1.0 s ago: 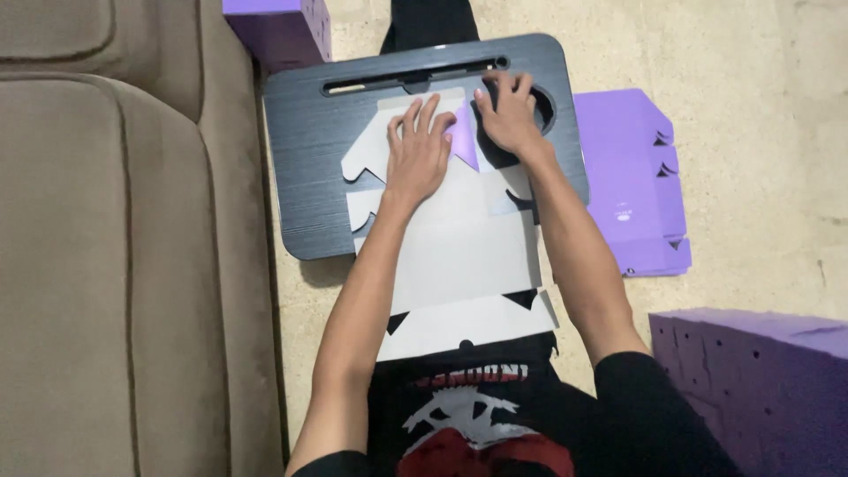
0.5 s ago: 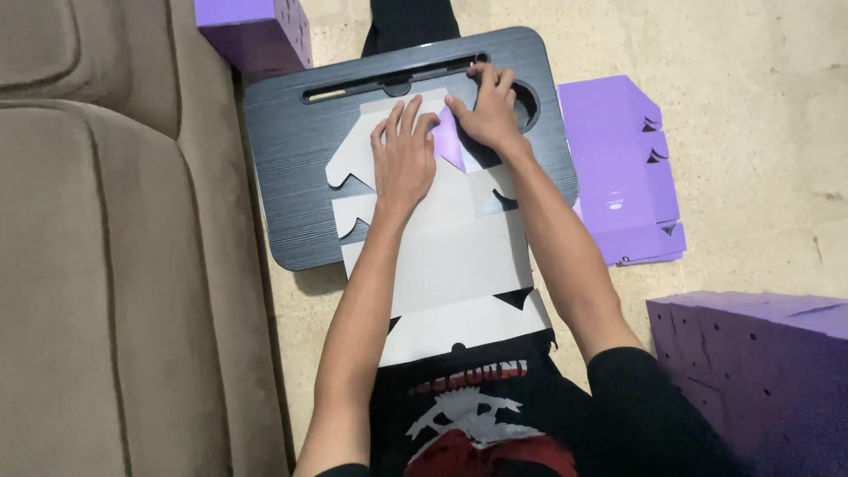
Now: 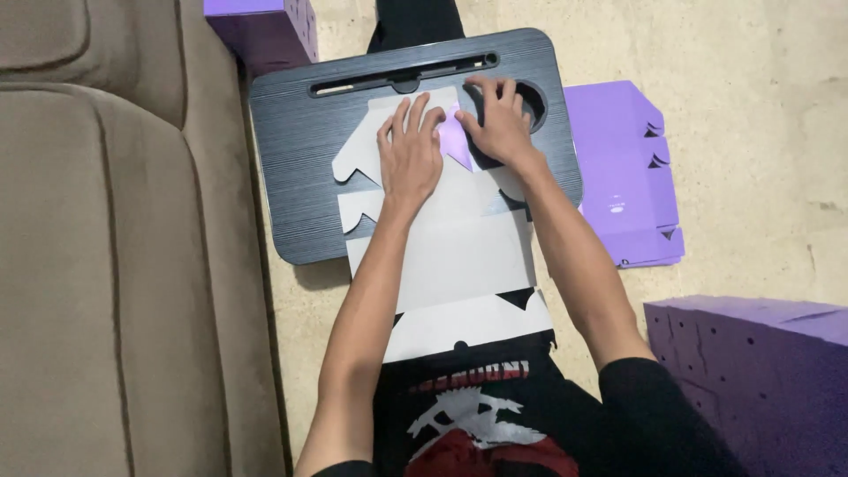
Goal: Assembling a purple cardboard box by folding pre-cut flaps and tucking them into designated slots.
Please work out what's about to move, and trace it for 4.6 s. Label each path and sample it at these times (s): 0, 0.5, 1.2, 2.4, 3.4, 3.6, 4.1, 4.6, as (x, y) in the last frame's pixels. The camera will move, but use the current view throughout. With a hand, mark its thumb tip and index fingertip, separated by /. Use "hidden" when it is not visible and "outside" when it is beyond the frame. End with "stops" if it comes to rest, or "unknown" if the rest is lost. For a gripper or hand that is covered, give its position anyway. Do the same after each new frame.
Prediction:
right hand: (458, 114)/(469, 84) (466, 153)/(462, 127) (476, 177)/(465, 153) (453, 96)/(473, 51) (455, 141)/(456, 101) (455, 140)/(455, 92) (453, 167)/(460, 128) (461, 194)/(470, 159)

